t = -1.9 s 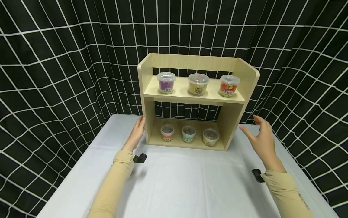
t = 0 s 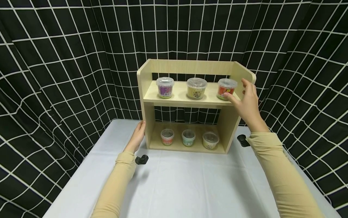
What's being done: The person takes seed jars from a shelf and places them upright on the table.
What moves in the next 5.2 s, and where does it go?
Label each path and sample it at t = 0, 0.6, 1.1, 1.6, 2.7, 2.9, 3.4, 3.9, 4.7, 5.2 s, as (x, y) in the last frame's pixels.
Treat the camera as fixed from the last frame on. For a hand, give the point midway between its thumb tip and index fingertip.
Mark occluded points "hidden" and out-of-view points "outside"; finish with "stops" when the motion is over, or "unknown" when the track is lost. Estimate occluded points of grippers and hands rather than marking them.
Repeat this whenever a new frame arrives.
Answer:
clear seed jar with red label: (227, 89) (227, 89) (227, 89) (227, 89) (229, 84) (230, 84) (227, 87) (219, 92) (195, 110) (185, 117)
right hand: (238, 86) (233, 87) (233, 86) (232, 85) (234, 83) (234, 82) (232, 86) (225, 92) (199, 110) (190, 119)

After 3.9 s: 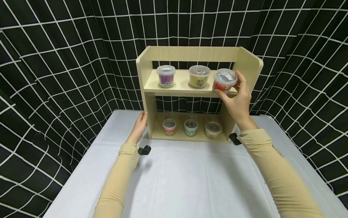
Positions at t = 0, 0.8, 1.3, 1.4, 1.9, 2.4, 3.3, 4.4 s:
clear seed jar with red label: (224, 81) (197, 100) (187, 109) (185, 112) (180, 120) (176, 129) (167, 136) (165, 144)
right hand: (230, 82) (202, 101) (192, 110) (190, 112) (185, 121) (181, 129) (171, 137) (169, 143)

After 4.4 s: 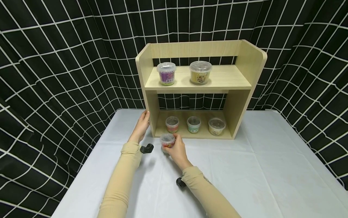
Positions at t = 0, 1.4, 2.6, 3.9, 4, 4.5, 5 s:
right hand: (172, 142) (172, 143) (172, 141) (189, 109) (189, 108) (198, 96) (205, 80)

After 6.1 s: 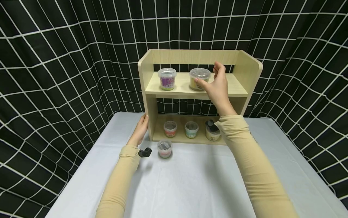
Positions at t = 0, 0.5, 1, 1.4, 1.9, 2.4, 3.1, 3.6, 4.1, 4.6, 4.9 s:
wide clear seed jar with yellow label: (200, 79) (200, 79) (200, 79) (199, 78) (199, 79) (200, 79) (200, 79) (204, 77) (199, 75) (200, 84) (202, 91)

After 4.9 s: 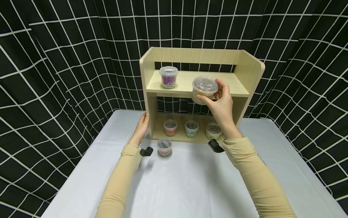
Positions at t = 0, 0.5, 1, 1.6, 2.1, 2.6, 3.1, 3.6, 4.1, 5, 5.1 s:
wide clear seed jar with yellow label: (204, 90) (201, 102) (198, 113) (194, 124) (192, 131) (190, 138) (190, 142) (189, 145) stops
right hand: (211, 87) (207, 100) (204, 111) (200, 122) (197, 130) (195, 136) (194, 140) (194, 144) (194, 145) stops

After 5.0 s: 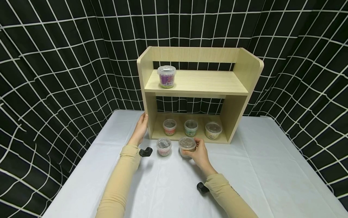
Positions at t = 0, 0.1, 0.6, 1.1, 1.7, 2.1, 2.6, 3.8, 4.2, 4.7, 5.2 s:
right hand: (192, 146) (192, 146) (192, 147) (193, 147) (197, 147) (202, 136) (204, 116) (189, 80) (183, 74) (178, 71) (174, 75)

